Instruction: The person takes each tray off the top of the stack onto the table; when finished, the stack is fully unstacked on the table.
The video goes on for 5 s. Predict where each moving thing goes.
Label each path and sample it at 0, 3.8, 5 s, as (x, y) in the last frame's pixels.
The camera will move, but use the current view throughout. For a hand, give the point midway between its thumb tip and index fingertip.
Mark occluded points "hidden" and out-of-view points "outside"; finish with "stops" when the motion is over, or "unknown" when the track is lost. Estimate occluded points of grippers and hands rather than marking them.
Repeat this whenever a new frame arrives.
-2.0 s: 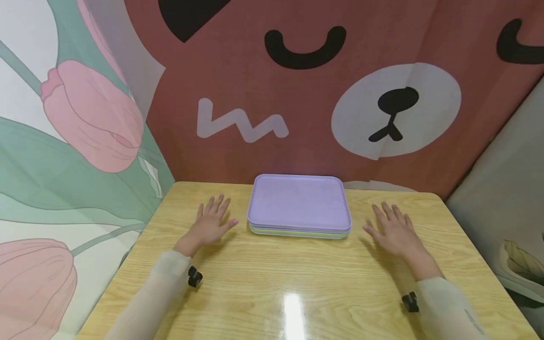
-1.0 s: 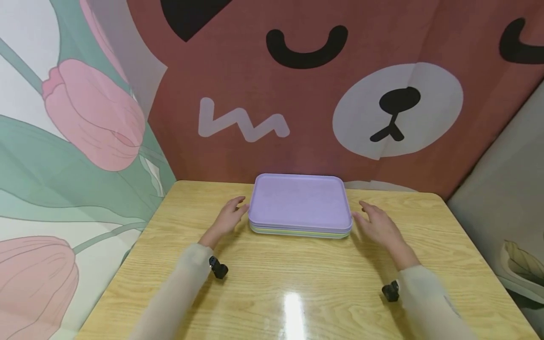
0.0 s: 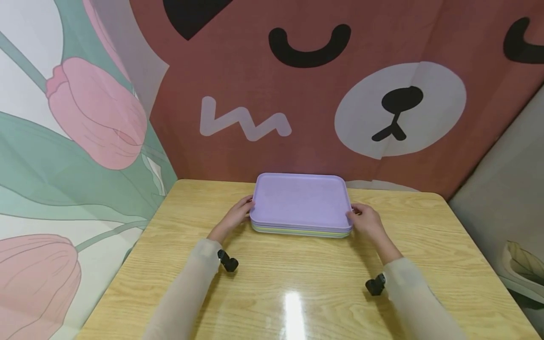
purple tray: (302, 200) hidden (405, 216)

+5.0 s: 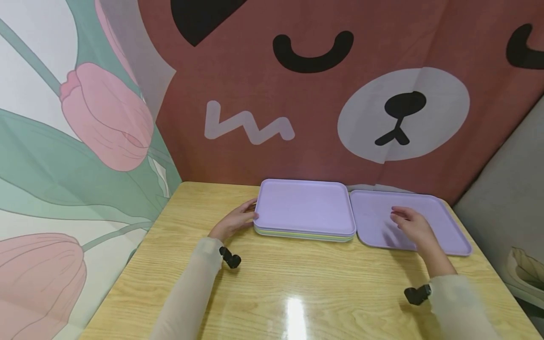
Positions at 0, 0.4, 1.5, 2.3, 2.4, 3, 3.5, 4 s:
lavender tray: (304, 206) (304, 206) (304, 206) (304, 206) (304, 206) (305, 202) (308, 203) (318, 210)
right hand: (394, 211) (377, 212) (355, 213) (355, 215) (355, 215) (355, 207) (360, 208) (369, 214)

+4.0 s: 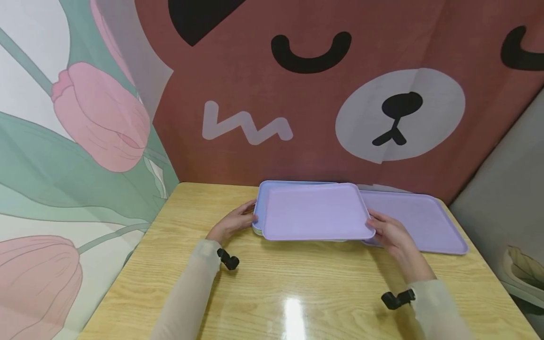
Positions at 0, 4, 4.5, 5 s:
lavender tray: (316, 211) hidden (439, 294) (439, 294)

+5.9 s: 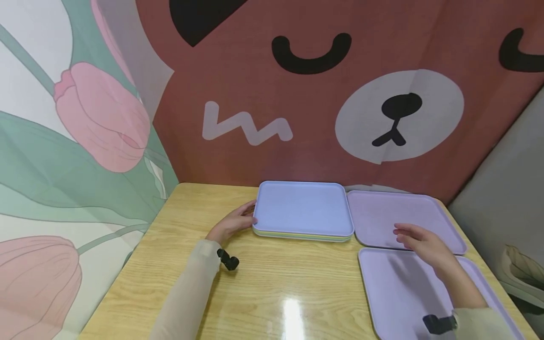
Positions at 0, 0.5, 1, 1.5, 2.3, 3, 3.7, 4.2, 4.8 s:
blue tray: (303, 208) (303, 208) (303, 208) (303, 208) (303, 208) (304, 205) (305, 204) (312, 212) (316, 233)
right hand: (399, 231) (374, 218) (359, 211) (354, 209) (350, 210) (352, 205) (354, 202) (361, 207) (374, 235)

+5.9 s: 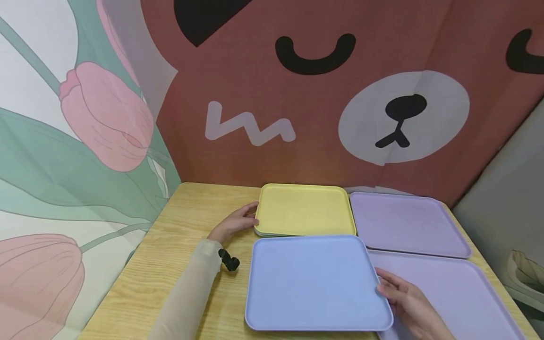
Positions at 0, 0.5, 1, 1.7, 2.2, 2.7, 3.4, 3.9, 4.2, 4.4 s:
blue tray: (315, 281) (309, 288) stops
right hand: (375, 277) (371, 288) (367, 289) (372, 286) (380, 267) (370, 241) (358, 217) (353, 213) stops

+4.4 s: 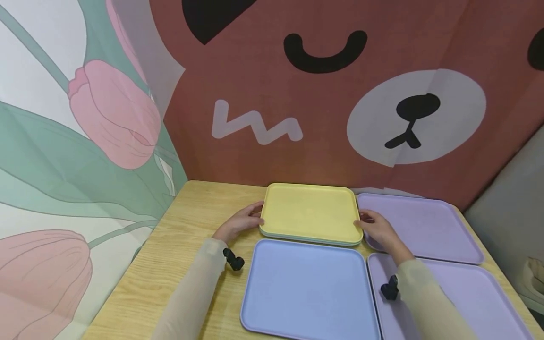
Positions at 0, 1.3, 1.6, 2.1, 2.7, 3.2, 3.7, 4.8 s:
yellow tray: (310, 212) (310, 210) (310, 210) (303, 208) (283, 206) (260, 203) (242, 202) (221, 201)
left hand: (267, 212) (266, 208) (265, 207) (258, 207) (240, 203) (216, 201) (198, 202) (174, 199)

